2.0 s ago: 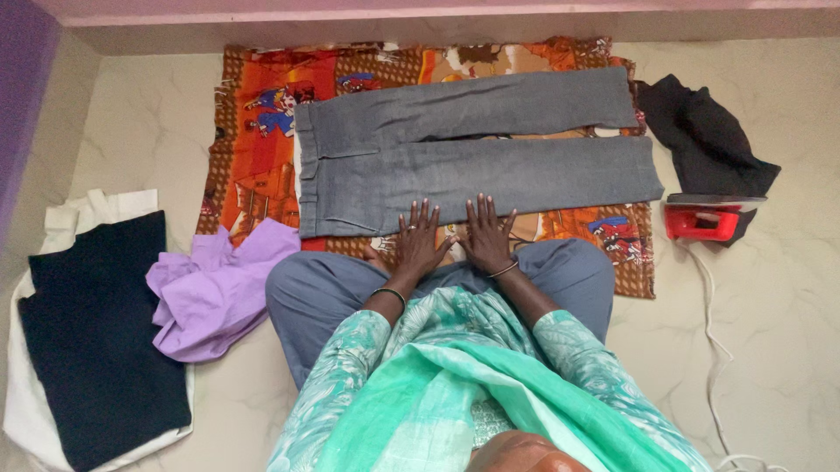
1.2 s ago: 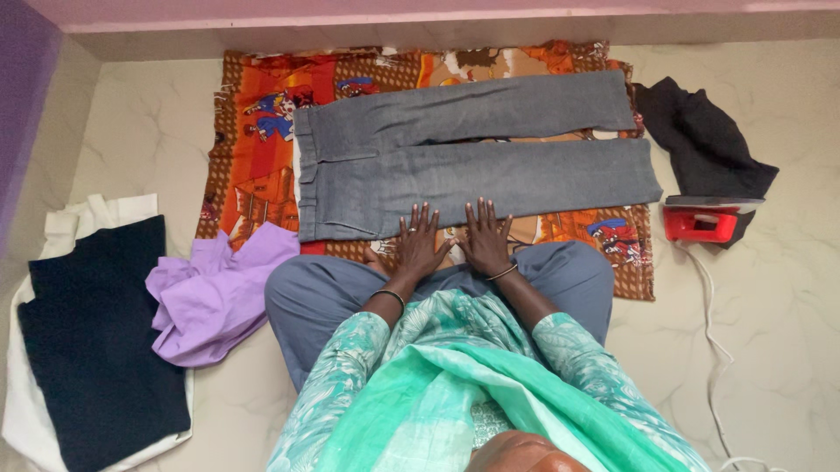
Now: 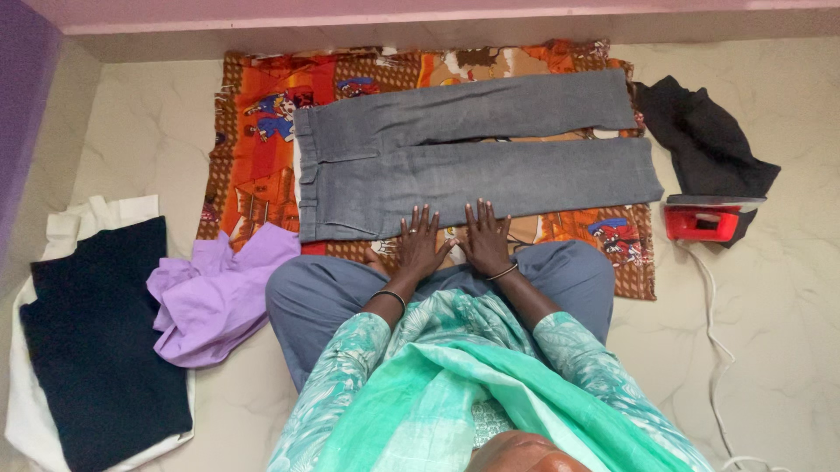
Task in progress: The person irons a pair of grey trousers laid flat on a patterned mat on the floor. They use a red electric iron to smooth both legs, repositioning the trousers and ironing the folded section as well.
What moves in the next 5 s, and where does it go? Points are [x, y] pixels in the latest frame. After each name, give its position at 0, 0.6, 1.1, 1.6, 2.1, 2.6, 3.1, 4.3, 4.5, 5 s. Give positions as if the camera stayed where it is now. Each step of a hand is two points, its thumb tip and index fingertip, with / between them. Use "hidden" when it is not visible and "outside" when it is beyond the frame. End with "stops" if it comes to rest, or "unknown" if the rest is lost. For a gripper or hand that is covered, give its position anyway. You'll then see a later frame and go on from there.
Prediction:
red electric iron: [706, 218] [706, 218] [706, 218] [706, 218] [710, 232] [623, 169] [502, 184] [524, 178] [560, 175] [575, 174]
left hand: [457, 241]/[436, 210] [448, 256]/[438, 224] [416, 248]/[404, 217] [414, 239]/[402, 219] [412, 238]/[391, 217] [413, 248]/[403, 228] [396, 227]/[382, 206] [400, 236]/[395, 199] stops
right hand: [456, 240]/[469, 205] [506, 215]/[531, 186] [500, 229]/[501, 212] [720, 241]/[787, 277] [710, 228]/[749, 233] [621, 166]/[643, 167] [496, 169]/[514, 147] [539, 190]/[537, 161] [572, 185]/[578, 158] [581, 177]/[598, 155]

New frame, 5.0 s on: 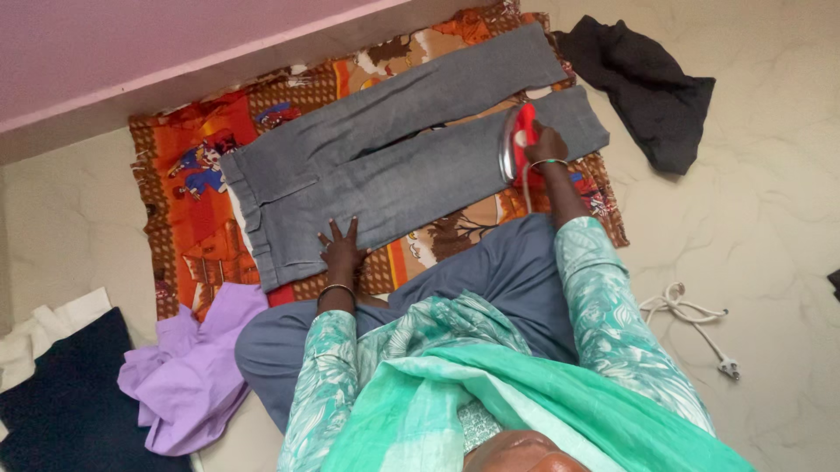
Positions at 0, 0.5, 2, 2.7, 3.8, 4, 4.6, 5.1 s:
red electric iron: [518, 142] [485, 153] [367, 219] [323, 228] [394, 187] [391, 189] [508, 146] [501, 153]
left hand: [370, 251]/[354, 217] [372, 252]/[355, 217] [290, 265]/[277, 264] [281, 282]/[276, 275] [294, 264]/[284, 257] [340, 240]/[316, 216] [346, 252]/[327, 218] [344, 250]/[325, 217]
right hand: [525, 143]/[534, 116] [508, 157]/[495, 135] [391, 213]/[370, 197] [344, 222]/[322, 208] [409, 189]/[399, 168] [410, 193]/[401, 171] [524, 151]/[525, 127] [517, 159]/[516, 132]

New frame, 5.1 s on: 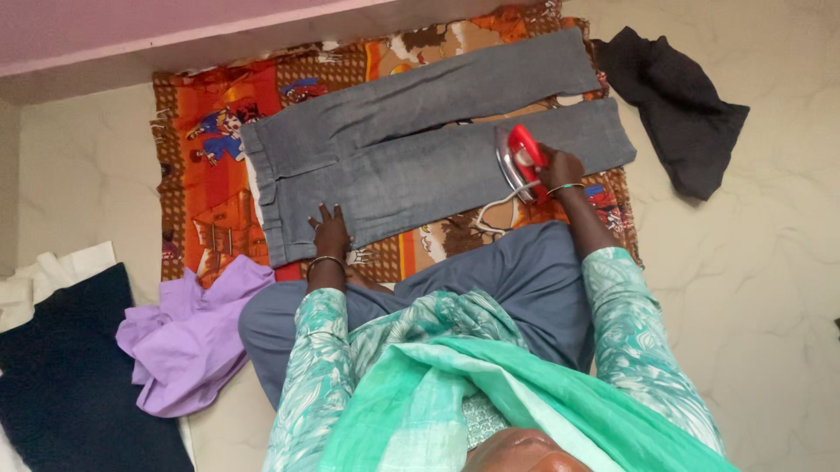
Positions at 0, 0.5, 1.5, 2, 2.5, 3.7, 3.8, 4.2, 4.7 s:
red electric iron: [521, 161] [591, 144] [529, 150] [750, 193] [622, 167] [784, 139] [738, 142] [605, 204] [622, 220]
left hand: [351, 239]/[336, 203] [351, 241]/[337, 204] [353, 240]/[337, 202] [354, 236]/[340, 199] [355, 231]/[340, 195] [674, 323]/[678, 301] [655, 353]/[653, 349] [607, 337]/[613, 327] [597, 343]/[606, 332]
right hand: [537, 169]/[539, 142] [603, 150]/[609, 132] [547, 155]/[549, 137] [732, 220]/[759, 204] [614, 190]/[642, 175] [715, 178]/[761, 161] [686, 179]/[724, 161] [593, 212]/[606, 207] [609, 232]/[626, 221]

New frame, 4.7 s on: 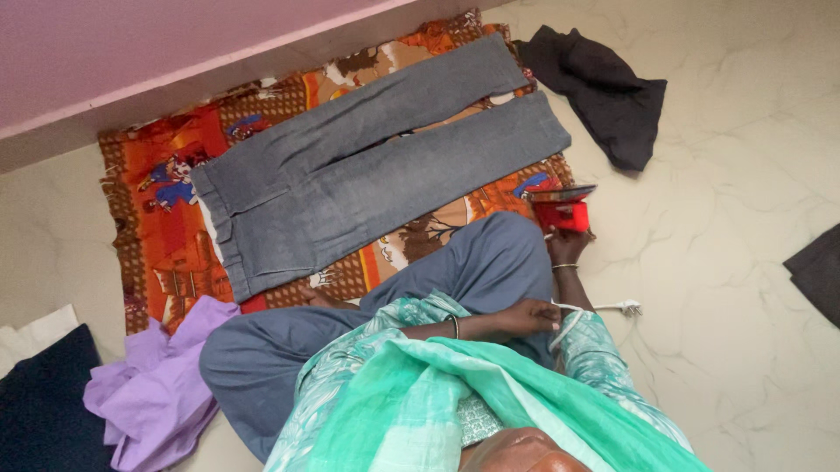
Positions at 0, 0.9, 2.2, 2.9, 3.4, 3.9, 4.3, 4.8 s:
red electric iron: [560, 207] [547, 206] [547, 206] [547, 206] [547, 202] [432, 99] [308, 154] [392, 119]
dark brown garment: [602, 92] [602, 92] [156, 258] [140, 453] [138, 445] stops
left hand: [560, 330]/[567, 318] [379, 236]/[368, 221] [246, 219]/[159, 208] [206, 379]/[153, 375] [310, 266]/[280, 239] [309, 276]/[277, 232] [316, 279]/[283, 227] [316, 283]/[283, 229]
right hand: [553, 220]/[566, 207] [579, 206]/[592, 197] [347, 292]/[314, 261] [574, 211]/[627, 197] [547, 208]/[563, 200] [436, 117]/[440, 70] [297, 148]/[286, 117] [380, 104]/[382, 81]

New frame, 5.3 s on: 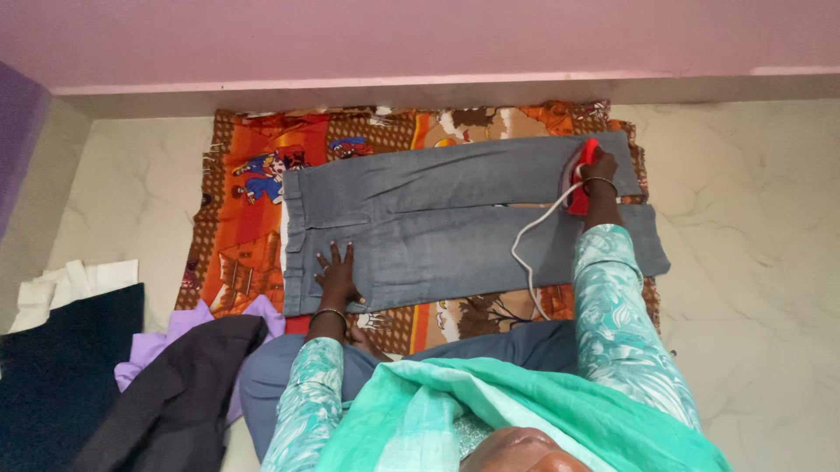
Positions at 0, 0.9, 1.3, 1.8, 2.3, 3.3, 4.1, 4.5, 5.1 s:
red electric iron: [581, 173] outside [716, 276] [729, 242] [712, 244] [621, 300] stops
left hand: [363, 302]/[349, 242] [368, 290]/[355, 236] [369, 275]/[361, 237] [593, 294]/[600, 231] [660, 448]/[658, 461] [354, 269]/[335, 251] [323, 282]/[303, 274] [307, 260]/[290, 253] [309, 225]/[295, 236]
right hand: [578, 163]/[595, 141] [822, 391]/outside [709, 300]/[730, 295] [704, 264]/[734, 254] [688, 266]/[722, 250] [650, 322]/[679, 307] [469, 282]/[473, 267] [480, 278]/[478, 262] [487, 273]/[487, 260]

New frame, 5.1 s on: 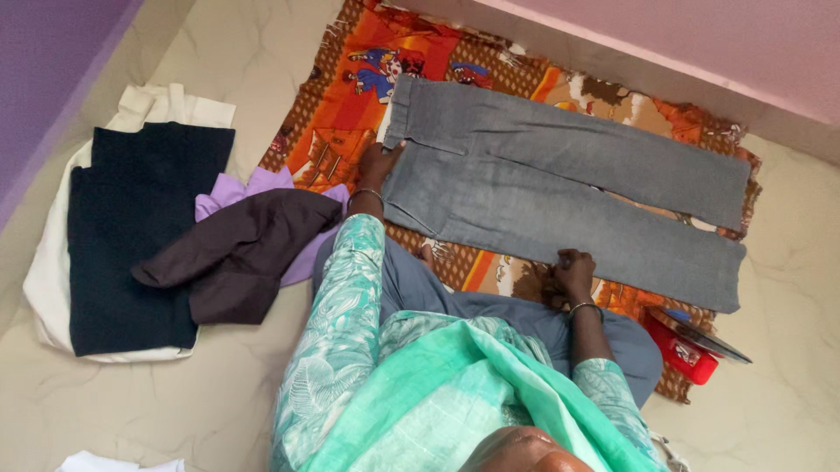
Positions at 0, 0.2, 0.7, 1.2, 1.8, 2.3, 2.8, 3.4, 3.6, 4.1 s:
red electric iron: [688, 345] [688, 345] [688, 345] [688, 345] [688, 345] [688, 345] [688, 345] [688, 345] [684, 328] [670, 251]
left hand: [406, 142]/[387, 147] [393, 135]/[384, 135] [381, 136]/[373, 131] [370, 153]/[365, 155] [394, 195]/[367, 185] [387, 205]/[360, 199] [378, 210]/[355, 205] [465, 221]/[478, 200] [467, 237]/[480, 202] [465, 243]/[480, 194]
right hand: [554, 259]/[559, 247] [553, 261]/[559, 247] [548, 263]/[564, 246] [548, 263]/[565, 242] [578, 263]/[580, 257] [582, 266]/[583, 265] [582, 268]/[586, 268] [701, 367]/[760, 406] [665, 338]/[701, 341] [649, 261]/[671, 244]

